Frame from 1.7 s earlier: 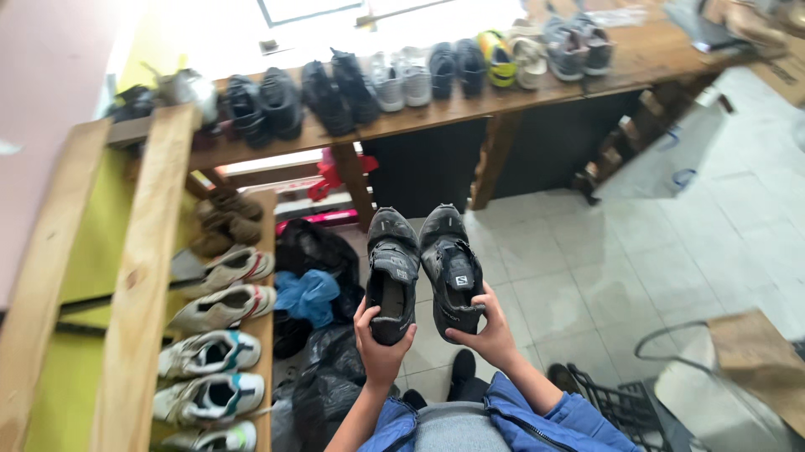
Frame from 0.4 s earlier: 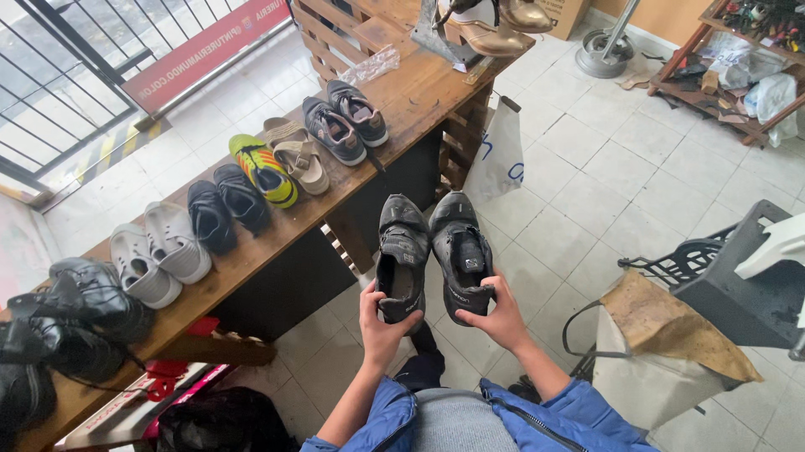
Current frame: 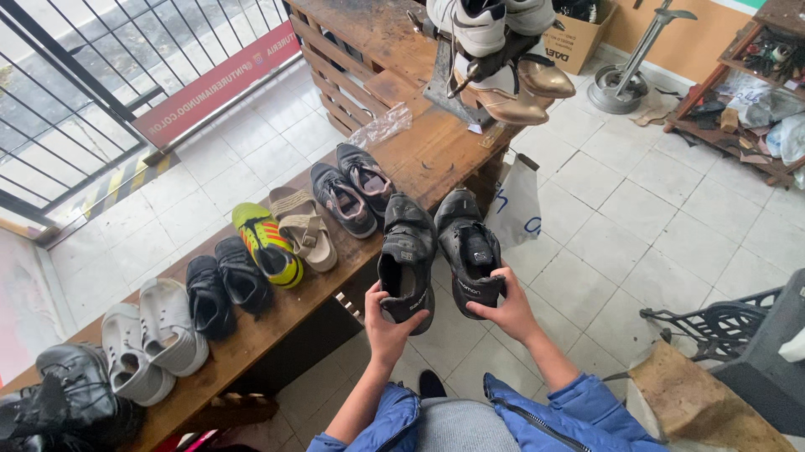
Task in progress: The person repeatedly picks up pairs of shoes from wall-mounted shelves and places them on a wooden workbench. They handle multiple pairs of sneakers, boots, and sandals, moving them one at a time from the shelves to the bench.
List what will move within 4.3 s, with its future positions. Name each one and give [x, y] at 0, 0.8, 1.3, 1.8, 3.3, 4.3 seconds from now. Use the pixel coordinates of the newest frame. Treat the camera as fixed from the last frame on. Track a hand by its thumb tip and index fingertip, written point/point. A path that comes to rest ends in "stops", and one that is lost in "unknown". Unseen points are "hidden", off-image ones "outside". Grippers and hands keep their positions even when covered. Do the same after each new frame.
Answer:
dark gray trail sneaker: [407, 261] [399, 152] [392, 135] [395, 143] [398, 151] [398, 151]
dark gray trail sneaker with tongue logo: [469, 251] [457, 154] [428, 123] [426, 127] stops
left hand: [426, 314]/[389, 300] [431, 174]/[397, 175] [431, 148]/[400, 156] [436, 156]/[405, 148] [384, 352]/[410, 371] [474, 235]/[469, 243]
right hand: [469, 305]/[492, 281] [463, 186]/[476, 164] [439, 151]/[448, 129] [442, 157]/[441, 124] [419, 277]/[432, 317] [476, 199]/[457, 212]

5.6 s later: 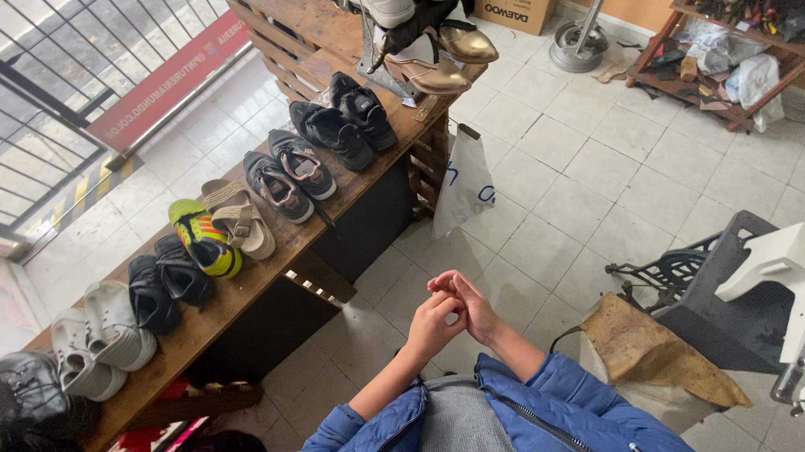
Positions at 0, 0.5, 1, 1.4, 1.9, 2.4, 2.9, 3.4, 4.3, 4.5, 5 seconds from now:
left hand: [465, 312]/[463, 308] [430, 362]/[432, 356] outside outside outside outside unknown
right hand: [456, 273]/[438, 283] [408, 314]/[394, 330] outside outside outside outside unknown

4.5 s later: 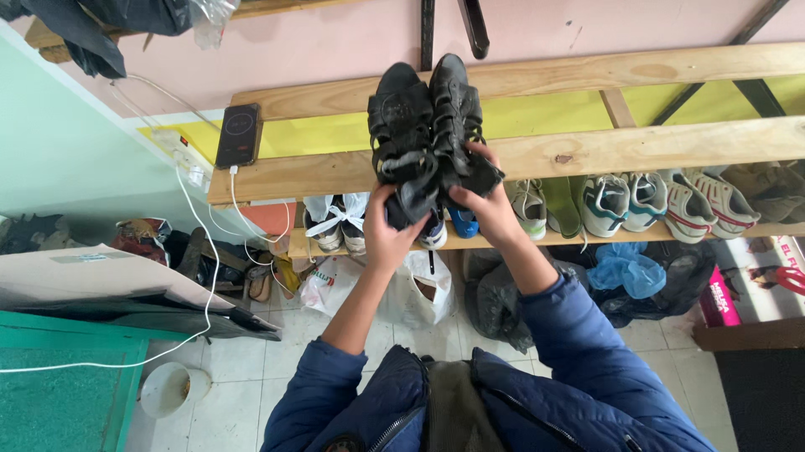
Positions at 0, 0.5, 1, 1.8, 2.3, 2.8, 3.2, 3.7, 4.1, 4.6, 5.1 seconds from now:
black strappy heeled sandal: [402, 142] [416, 259] [452, 261] [615, 303] [769, 400] outside outside outside outside outside outside
black strappy heeled sandal: [458, 128] [471, 248] [508, 257] [680, 334] outside outside outside outside outside outside outside
left hand: [427, 209]/[394, 185] [427, 326]/[403, 302] [451, 325]/[434, 297] [594, 362]/[601, 329] [726, 436]/[758, 412] outside outside outside outside outside outside
right hand: [451, 191]/[471, 145] [473, 306]/[478, 260] [503, 318]/[515, 271] [684, 393]/[710, 355] outside outside outside outside outside outside outside

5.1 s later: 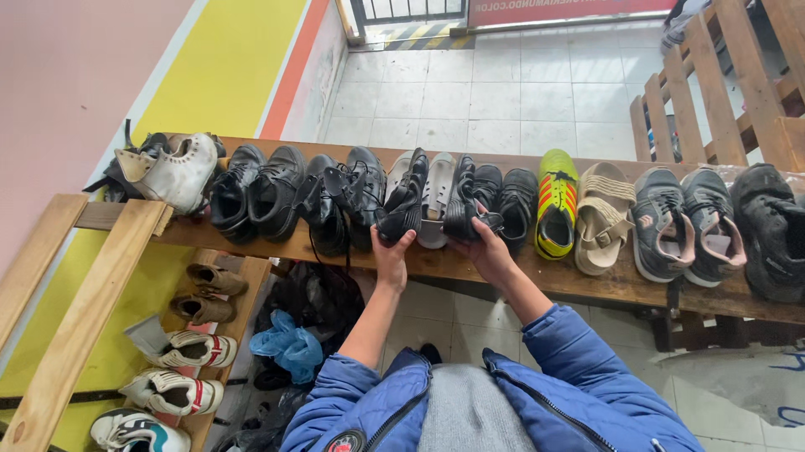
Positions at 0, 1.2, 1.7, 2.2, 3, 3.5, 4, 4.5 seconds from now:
black strappy heeled sandal: [404, 197] [427, 195] stops
left hand: [417, 229]/[393, 222] [429, 232]/[400, 198] [404, 287]/[392, 271] [398, 378]/[396, 370] outside outside [273, 408]/[263, 410] [240, 349]/[211, 356]
right hand: [474, 218]/[473, 198] [486, 233]/[501, 221] [504, 263]/[505, 250] [451, 316]/[447, 316] [418, 433]/[412, 434] [358, 449]/[350, 443] [286, 367]/[277, 353] [237, 322]/[235, 294]

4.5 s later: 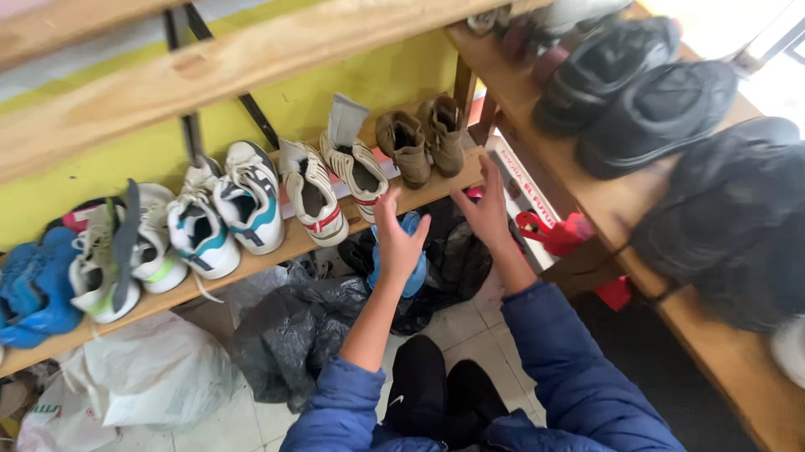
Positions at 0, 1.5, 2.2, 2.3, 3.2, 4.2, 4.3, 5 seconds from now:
tan ankle boot: [402, 147] [416, 154] [577, 260] [618, 270] outside hidden hidden hidden
tan ankle boot: [441, 133] [474, 147] [792, 279] outside outside hidden hidden hidden
left hand: [428, 217]/[401, 189] [453, 217]/[410, 193] outside/[605, 415] outside/[633, 428] unknown
right hand: [453, 186]/[482, 156] [456, 199]/[492, 167] outside outside unknown

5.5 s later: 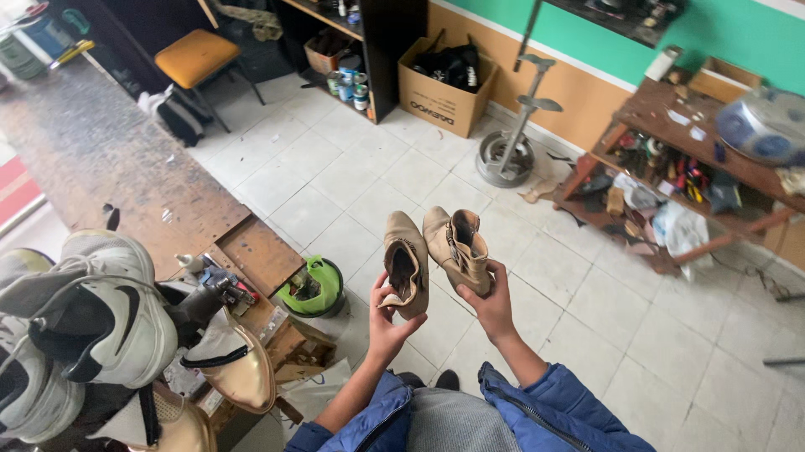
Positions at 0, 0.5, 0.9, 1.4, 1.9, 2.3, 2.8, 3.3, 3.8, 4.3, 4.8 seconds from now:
tan ankle boot: [404, 264] [316, 219] [248, 210] [183, 226] [145, 246] [147, 250] [152, 250] [152, 250] [152, 250] [152, 250] hidden
tan ankle boot: [458, 250] [349, 180] [263, 167] [177, 189] [129, 225] [131, 225] [134, 222] [134, 222] [134, 222] hidden hidden
left hand: [429, 316]/[398, 298] [352, 229]/[323, 233] [285, 193]/[259, 209] [210, 175]/[197, 203] [160, 182]/[155, 210] [169, 182]/[147, 220] [276, 171]/[264, 180] [406, 206]/[402, 209] [464, 245]/[459, 249] [456, 418]/[452, 420] outside
right hand: [456, 288]/[479, 263] [358, 197]/[366, 172] [279, 166]/[277, 146] [197, 165]/[181, 154] [152, 184]/[124, 179] [168, 187]/[130, 177] [216, 180]/[205, 177] [354, 219]/[350, 220] [408, 265]/[406, 259] [395, 410]/[394, 396] outside

